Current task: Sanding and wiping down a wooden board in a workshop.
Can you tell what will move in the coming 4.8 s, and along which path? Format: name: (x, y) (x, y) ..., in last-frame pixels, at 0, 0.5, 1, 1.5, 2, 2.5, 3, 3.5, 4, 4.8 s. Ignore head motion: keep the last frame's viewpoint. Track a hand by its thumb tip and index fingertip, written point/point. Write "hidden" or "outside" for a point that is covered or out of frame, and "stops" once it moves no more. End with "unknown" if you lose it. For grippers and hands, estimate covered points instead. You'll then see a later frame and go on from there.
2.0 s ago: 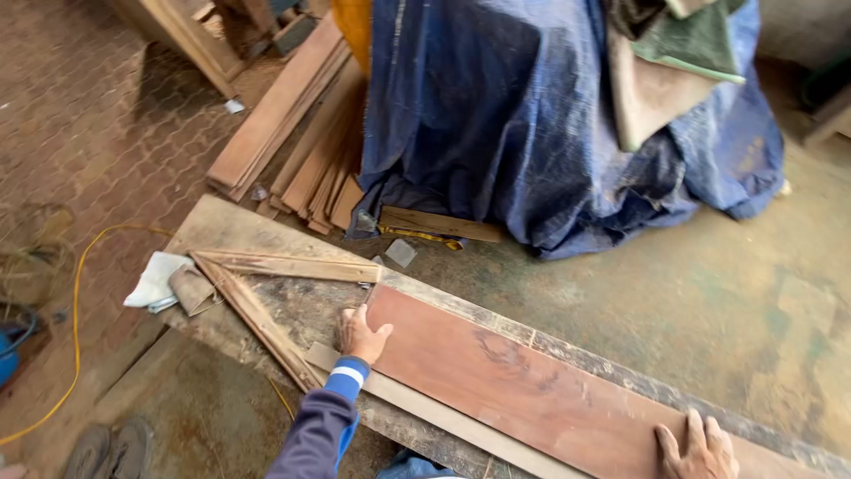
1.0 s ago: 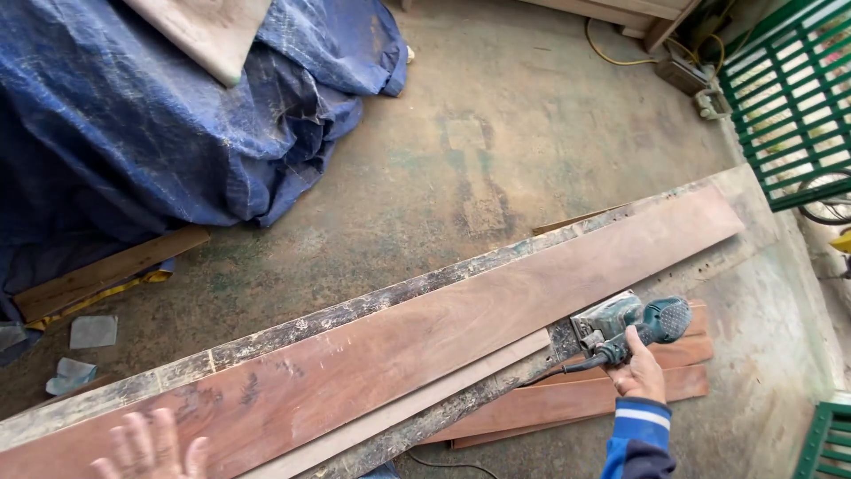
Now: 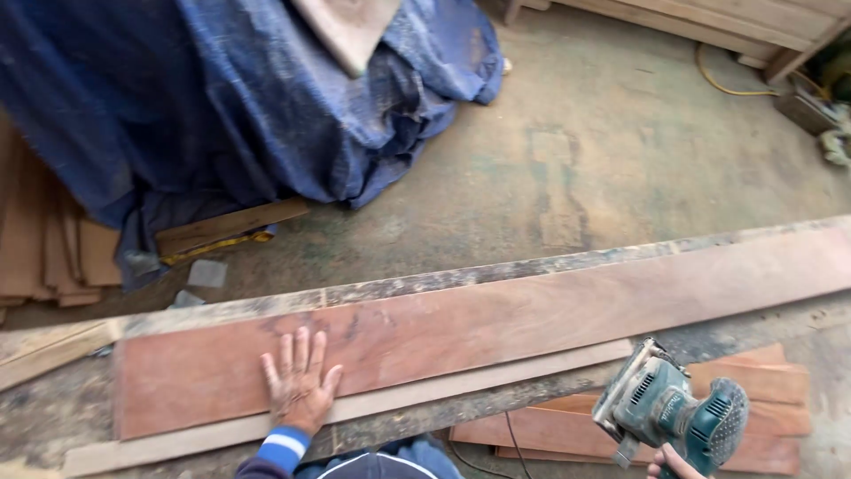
teal electric sander: (672, 410) (511, 360) (481, 356) (488, 334) (412, 346) (346, 361) (267, 392) (169, 416) (94, 410) (191, 409)
left hand: (339, 370)/(320, 335) (369, 345)/(359, 314) (482, 321)/(461, 322) (468, 309)/(451, 323) (391, 312)/(379, 320) (320, 325)/(314, 341) (226, 351)/(228, 370) (129, 371)/(137, 389) (45, 362)/(63, 381) (143, 362)/(154, 383)
right hand: (659, 439)/(654, 434) (542, 411)/(559, 403) (518, 383)/(520, 358) (532, 312)/(519, 307) (452, 367)/(456, 345) (390, 379)/(389, 354) (312, 409)/(316, 377) (212, 439)/(224, 401) (153, 433)/(161, 396) (232, 432)/(248, 398)

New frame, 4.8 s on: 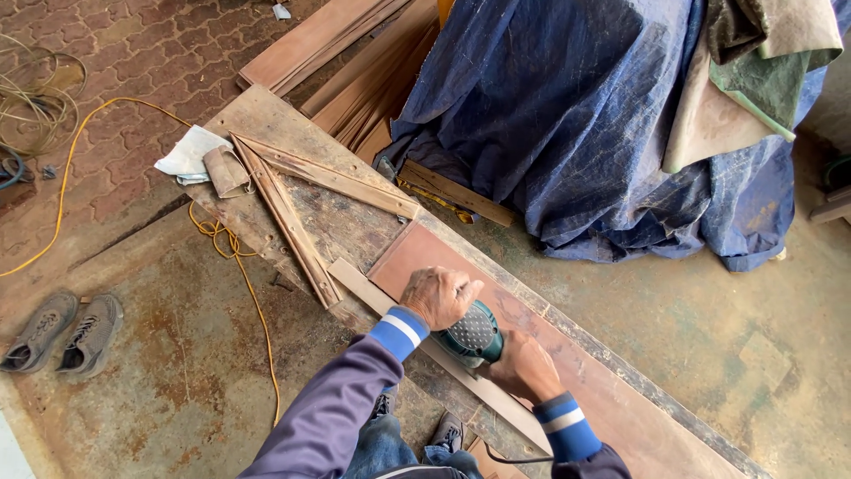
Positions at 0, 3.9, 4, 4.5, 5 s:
teal electric sander: (469, 331) hidden (462, 319) (448, 292) (569, 348)
brown folded sandpaper: (226, 172) (187, 162) (178, 173) (219, 179) (219, 179)
left hand: (479, 281)/(460, 294) (223, 146)/(210, 144) (218, 148)/(193, 139) (404, 199)/(400, 175) (591, 318)/(573, 317)

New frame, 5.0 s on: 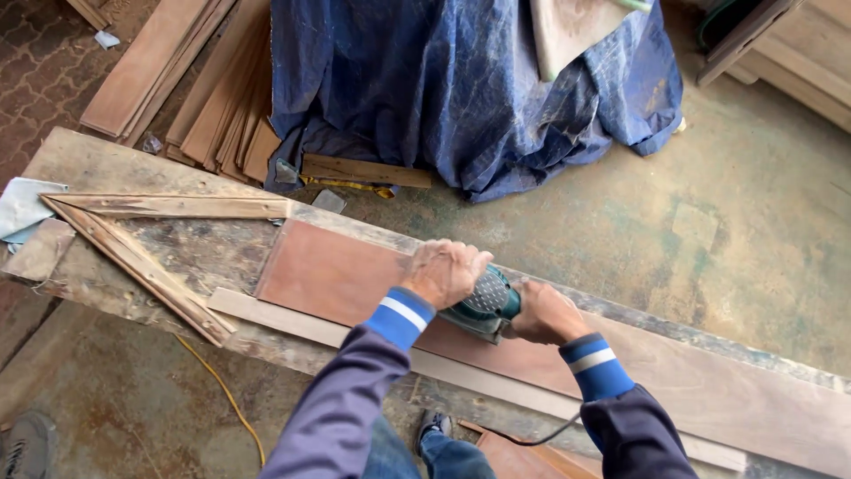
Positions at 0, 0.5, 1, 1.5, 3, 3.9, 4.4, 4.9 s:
teal electric sander: (481, 295) (621, 334) (636, 323) (570, 300) (326, 231) (373, 252) (368, 270) (552, 325)
left hand: (488, 258)/(475, 262) (650, 292)/(612, 301) (651, 277)/(625, 289) (576, 257)/(554, 268) (312, 180)/(308, 201) (359, 211)/(358, 215) (358, 224)/(348, 244) (553, 282)/(535, 296)
right hand: (504, 332)/(509, 309) (635, 366)/(642, 346) (649, 354)/(660, 337) (591, 332)/(593, 310) (358, 268)/(367, 244) (396, 284)/(409, 258) (410, 290)/(408, 283) (565, 355)/(569, 334)

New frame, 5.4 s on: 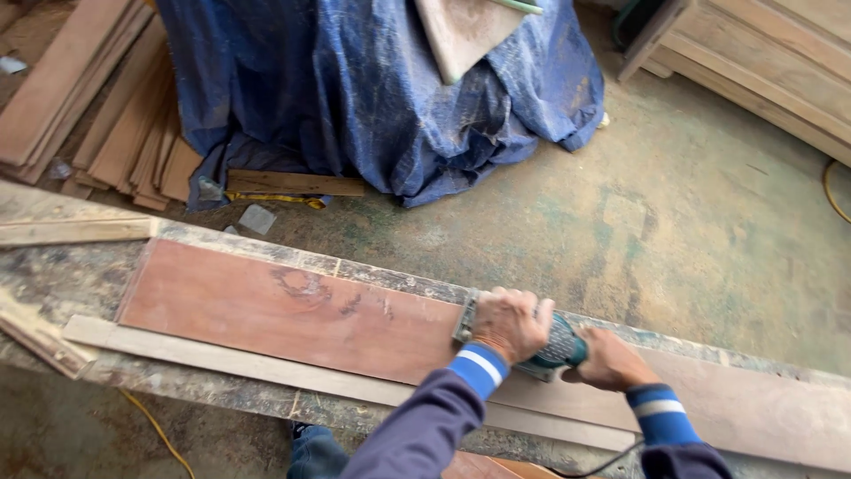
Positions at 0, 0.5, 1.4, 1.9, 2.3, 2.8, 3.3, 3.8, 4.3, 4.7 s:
teal electric sander: (548, 343) (507, 313) (334, 256) (260, 237) (184, 222) (127, 215) (152, 223) (246, 239) (324, 266) (396, 294)
left hand: (546, 300)/(527, 310) (503, 274)/(486, 283) (310, 210)/(305, 226) (232, 190)/(229, 210) (158, 173)/(159, 197) (95, 164)/(97, 185) (120, 173)/(121, 195) (225, 193)/(216, 212) (307, 222)/(295, 238) (384, 248)/(371, 260)
right hand: (565, 377)/(570, 356) (532, 345)/(537, 324) (370, 284)/(377, 262) (294, 270)/(304, 248) (220, 255)/(232, 230) (161, 247)/(178, 223) (186, 258)/(200, 231) (276, 274)/(288, 249) (350, 300)/(359, 274) (420, 325)/(427, 302)

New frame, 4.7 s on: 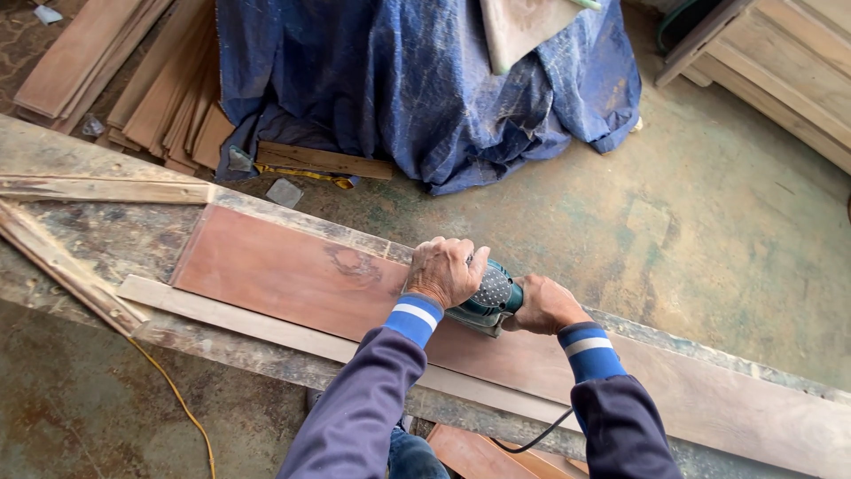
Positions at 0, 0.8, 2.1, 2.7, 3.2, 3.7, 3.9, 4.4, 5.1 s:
teal electric sander: (487, 294) (611, 338) (581, 349) (491, 318) (391, 287) (281, 266) (238, 257) (159, 231) (151, 239)
left hand: (485, 250)/(466, 260) (622, 301)/(597, 305) (581, 313)/(562, 320) (481, 272)/(469, 283) (371, 235)/(365, 250) (257, 208)/(258, 227) (208, 198)/(216, 216) (123, 173)/(138, 191) (112, 179)/(130, 198)
right hand: (508, 326)/(510, 303) (625, 373)/(630, 355) (593, 384)/(598, 361) (514, 353)/(520, 329) (422, 320)/(432, 298) (314, 300)/(326, 275) (268, 294)/(282, 266) (195, 266)/(213, 243) (179, 274)/(191, 237)

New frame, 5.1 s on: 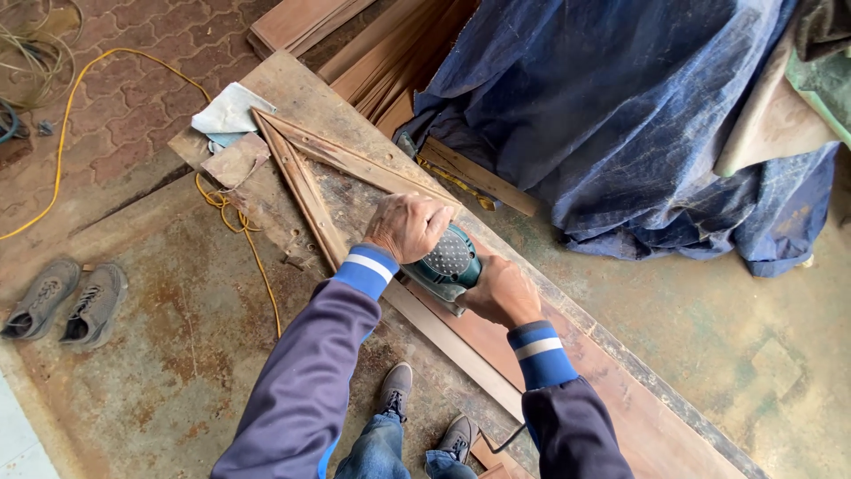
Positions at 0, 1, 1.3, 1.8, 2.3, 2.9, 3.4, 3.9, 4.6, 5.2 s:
teal electric sander: (444, 261) (601, 394) (638, 433) outside (618, 436) (523, 351) (452, 288) (448, 308) outside outside
left hand: (447, 206)/(438, 218) (625, 347)/(601, 352) (666, 393)/(639, 392) (703, 444)/(673, 443) (642, 398)/(617, 401) (534, 304)/(519, 311) (457, 239)/(441, 253) (454, 265)/(446, 269) (694, 473)/(668, 469) outside
right hand: (458, 302)/(466, 268) (608, 433)/(613, 411) (639, 470)/(652, 458) outside (621, 471)/(629, 445) (528, 385)/(540, 360) (459, 322)/(478, 306) (458, 350)/(468, 330) outside outside

